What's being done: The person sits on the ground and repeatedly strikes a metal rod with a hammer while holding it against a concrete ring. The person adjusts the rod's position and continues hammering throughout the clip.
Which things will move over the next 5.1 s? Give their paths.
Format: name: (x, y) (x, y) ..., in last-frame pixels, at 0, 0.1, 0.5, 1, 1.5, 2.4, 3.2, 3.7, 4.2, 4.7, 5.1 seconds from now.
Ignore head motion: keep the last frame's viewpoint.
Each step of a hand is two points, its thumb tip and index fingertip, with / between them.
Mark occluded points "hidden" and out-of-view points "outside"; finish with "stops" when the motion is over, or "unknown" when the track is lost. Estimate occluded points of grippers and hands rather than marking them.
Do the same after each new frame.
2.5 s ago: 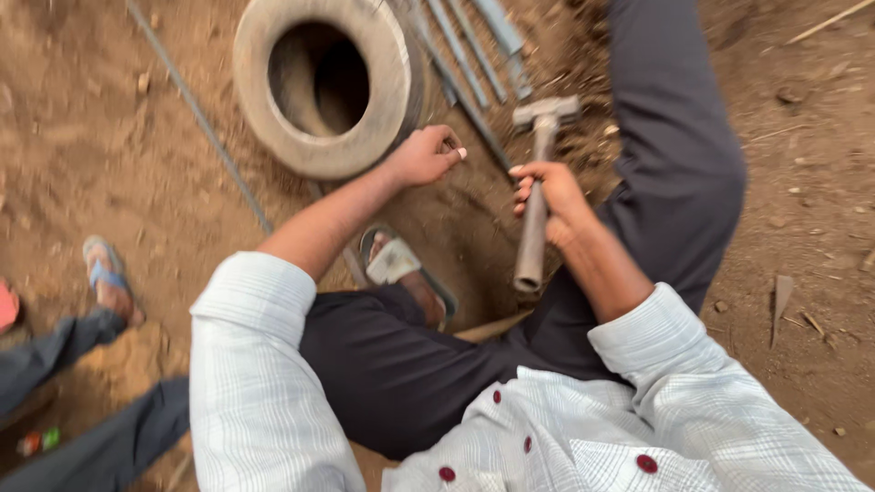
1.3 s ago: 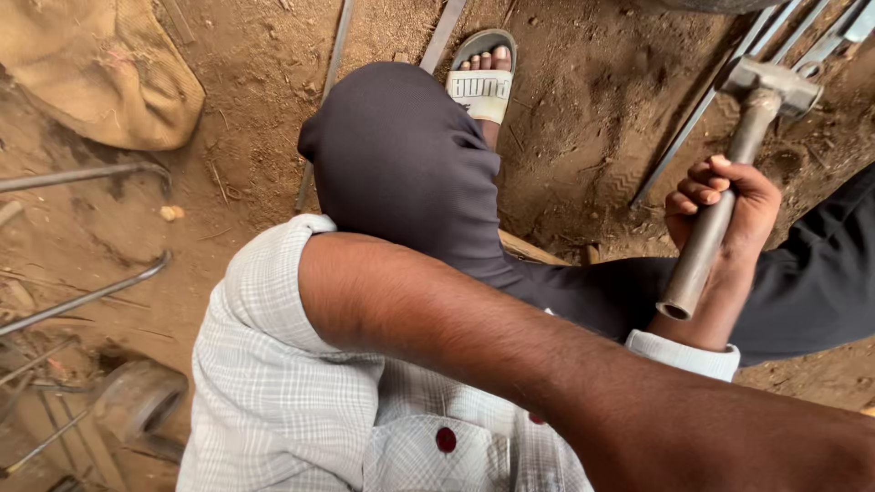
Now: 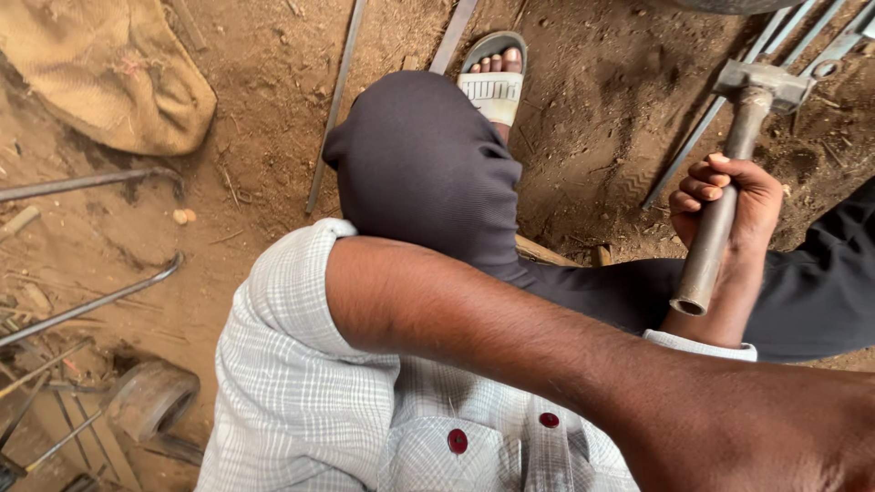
metal-handled hammer: (730, 178) (742, 172) (749, 183) (750, 133) (720, 165) (706, 174) (727, 179) (715, 172) (714, 178) (717, 179) (725, 183)
flat grey metal bar: (461, 19) (461, 19) (461, 19) (461, 19) outside outside outside outside outside outside outside
left hand: outside outside (398, 35)/outside (358, 115)/(355, 116) (463, 64)/(445, 56) (500, 56)/(502, 68) (512, 56)/(508, 28) (606, 26)/outside (605, 82)/(597, 100) outside outside
right hand: (722, 158)/(728, 166) (729, 152)/(739, 170) (742, 166)/(750, 181) (734, 157)/(722, 152) (703, 170)/(696, 165) (694, 156)/(692, 160) (716, 151)/(726, 162) (705, 147)/(712, 152) (709, 151)/(711, 155) (710, 154)/(713, 159) (721, 154)/(722, 157)

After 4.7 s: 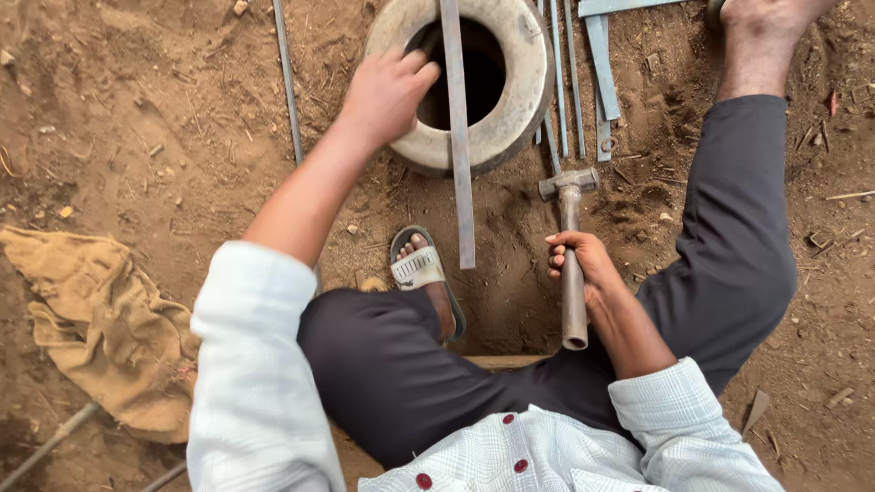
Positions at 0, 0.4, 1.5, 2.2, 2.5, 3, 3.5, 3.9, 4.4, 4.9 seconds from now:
metal-handled hammer: (571, 250) (575, 250) (566, 230) (562, 228) (562, 231) (563, 227) (558, 228) (565, 223) (544, 145) (516, 95)
flat grey metal bar: (457, 109) (455, 114) (451, 115) (485, 100) (478, 101) (473, 108) (422, 112) (411, 119) (416, 96) (414, 90)
left hand: (405, 92)/(422, 84) (444, 67)/(444, 63) (473, 149)/(474, 164) (487, 109)/(501, 116) (479, 105)/(489, 118) (476, 114)/(482, 130) (401, 189)/(387, 173) (392, 194)/(377, 185) (391, 178)/(377, 163) (383, 166)/(372, 151)
right hand: (553, 239)/(559, 240) (557, 237)/(560, 238) (547, 216)/(553, 216) (543, 216)/(549, 216) (540, 218)/(550, 220) (543, 217)/(549, 216) (539, 217)/(545, 213) (544, 215)/(552, 213) (510, 197)/(528, 182) (512, 145)/(513, 136)

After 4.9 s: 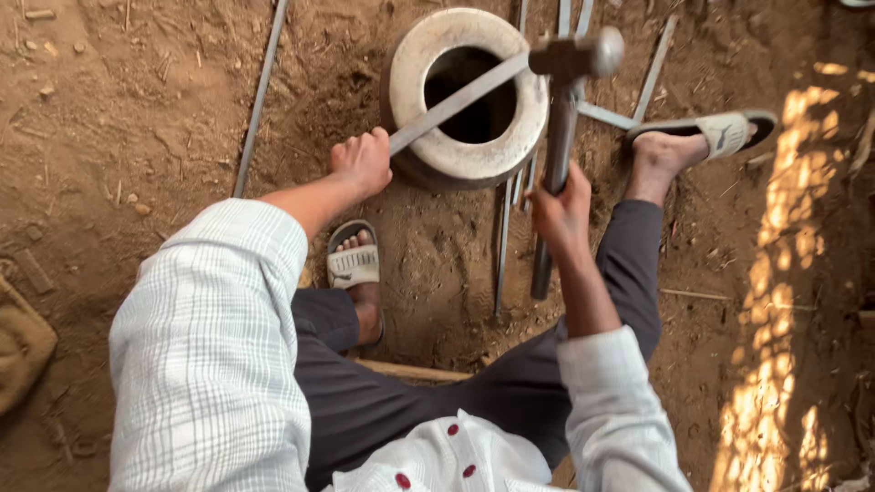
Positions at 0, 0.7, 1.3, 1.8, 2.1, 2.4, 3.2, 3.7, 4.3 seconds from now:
metal-handled hammer: (559, 150) (574, 133) (671, 237) (664, 232) (657, 223) (679, 230) (599, 139) (556, 214) (523, 227)
flat grey metal bar: (440, 112) (455, 103) (445, 100) (445, 99) (443, 101) (441, 94) (453, 116) (451, 111) (458, 114)
left hand: (381, 166)/(374, 148) (378, 160)/(375, 137) (380, 170)/(377, 157) (373, 158)/(367, 133) (371, 157)/(364, 136) (356, 151)/(342, 135) (375, 178)/(371, 162) (388, 186)/(374, 181) (383, 179)/(378, 174)
right hand: (538, 188)/(545, 181) (537, 174)/(551, 163) (562, 259)/(584, 251) (560, 258)/(582, 252) (557, 256)/(578, 248) (559, 253)/(583, 249) (541, 195)/(563, 193) (518, 249)/(534, 245) (504, 249)/(511, 240)

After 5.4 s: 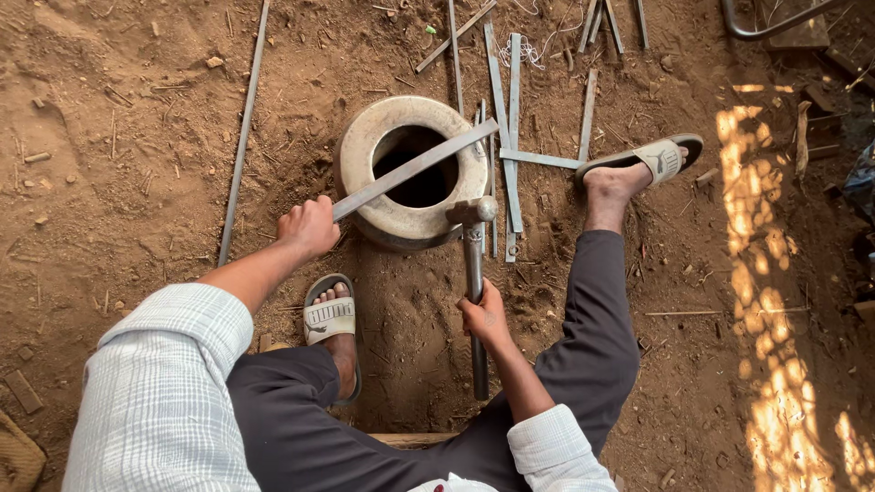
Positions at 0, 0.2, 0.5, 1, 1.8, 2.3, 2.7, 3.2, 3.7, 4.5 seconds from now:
metal-handled hammer: (474, 280) (474, 282) (472, 284) (474, 283) (500, 193) (506, 171) (532, 184) (485, 187) (476, 277) (471, 271)
left hand: (331, 226)/(322, 214) (344, 226)/(328, 216) (357, 212)/(335, 220) (327, 230)/(323, 216) (337, 228)/(333, 212) (334, 226)/(328, 205) (335, 218)/(330, 200) (335, 214)/(328, 196) (335, 227)/(321, 209) (372, 237)/(361, 251)
right hand: (461, 302)/(469, 294) (461, 302)/(469, 295) (450, 297)/(462, 297) (451, 296)/(468, 293) (480, 209)/(480, 217) (481, 187)/(484, 197) (514, 204)/(514, 215) (469, 200)/(474, 208) (468, 282)/(469, 293) (462, 275)/(466, 288)

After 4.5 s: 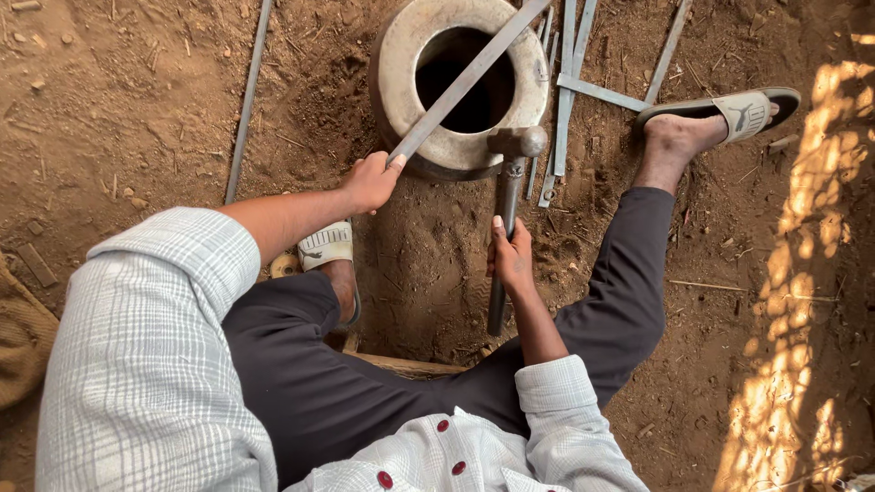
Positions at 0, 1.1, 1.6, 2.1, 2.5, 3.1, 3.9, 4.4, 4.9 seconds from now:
metal-handled hammer: (506, 216) (537, 113) (525, 228) (506, 223) (506, 222) (558, 199) (537, 176) (561, 194) (548, 176)
flat grey metal bar: (458, 90) (444, 108) (441, 98) (441, 97) (445, 101) (451, 130) (446, 135) (454, 129) (447, 120)
left hand: (403, 159)/(389, 173) (403, 149)/(389, 161) (400, 149)/(373, 174) (406, 174)/(383, 180) (394, 194)/(373, 185) (386, 197)/(371, 193) (374, 191)/(360, 183) (367, 189)/(355, 185) (368, 188)/(349, 182)
right hand: (496, 219)/(497, 232) (534, 118)/(525, 146) (525, 232)/(513, 247) (506, 225)/(500, 244) (506, 223)/(499, 241) (519, 238)/(523, 216) (523, 190)/(518, 199) (548, 217)/(532, 223) (541, 187)/(529, 205)

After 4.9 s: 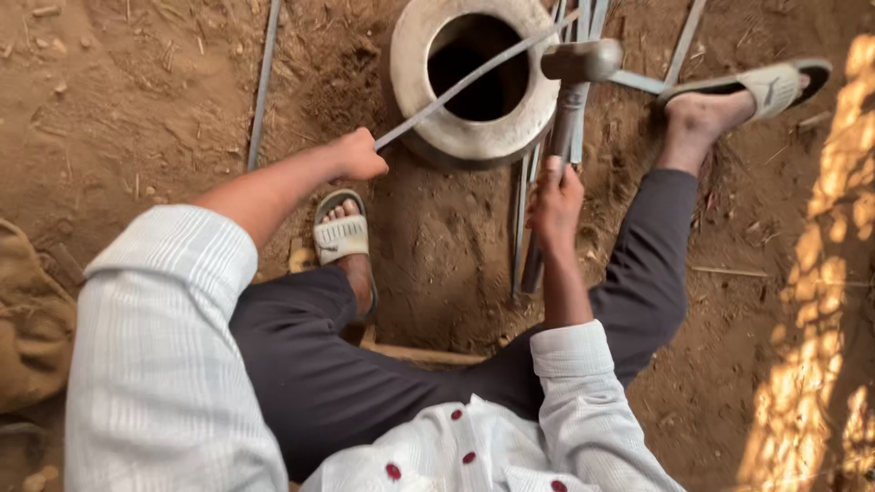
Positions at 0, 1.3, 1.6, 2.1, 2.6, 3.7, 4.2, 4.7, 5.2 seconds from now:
metal-handled hammer: (561, 148) (541, 184) (542, 179) (540, 188) (536, 185) (527, 189) (529, 188) (544, 160) (589, 137)
flat grey metal bar: (455, 90) (458, 87) (460, 88) (463, 94) (455, 96) (453, 97) (459, 89) (470, 94) (468, 70)
left hand: (374, 163)/(355, 157) (416, 161)/(390, 176) (415, 168)/(391, 170) (419, 168)/(398, 171) (414, 171)/(391, 164) (419, 168)/(405, 171) (416, 158)/(401, 164) (418, 160)/(400, 155) (413, 144)/(393, 130)
right hand: (553, 160)/(540, 179) (531, 177)/(527, 196) (521, 183)/(525, 195) (515, 190)/(525, 199) (510, 186)/(521, 192) (504, 194)/(522, 187) (504, 201)/(521, 182) (506, 168)/(513, 184) (544, 182)/(551, 189)

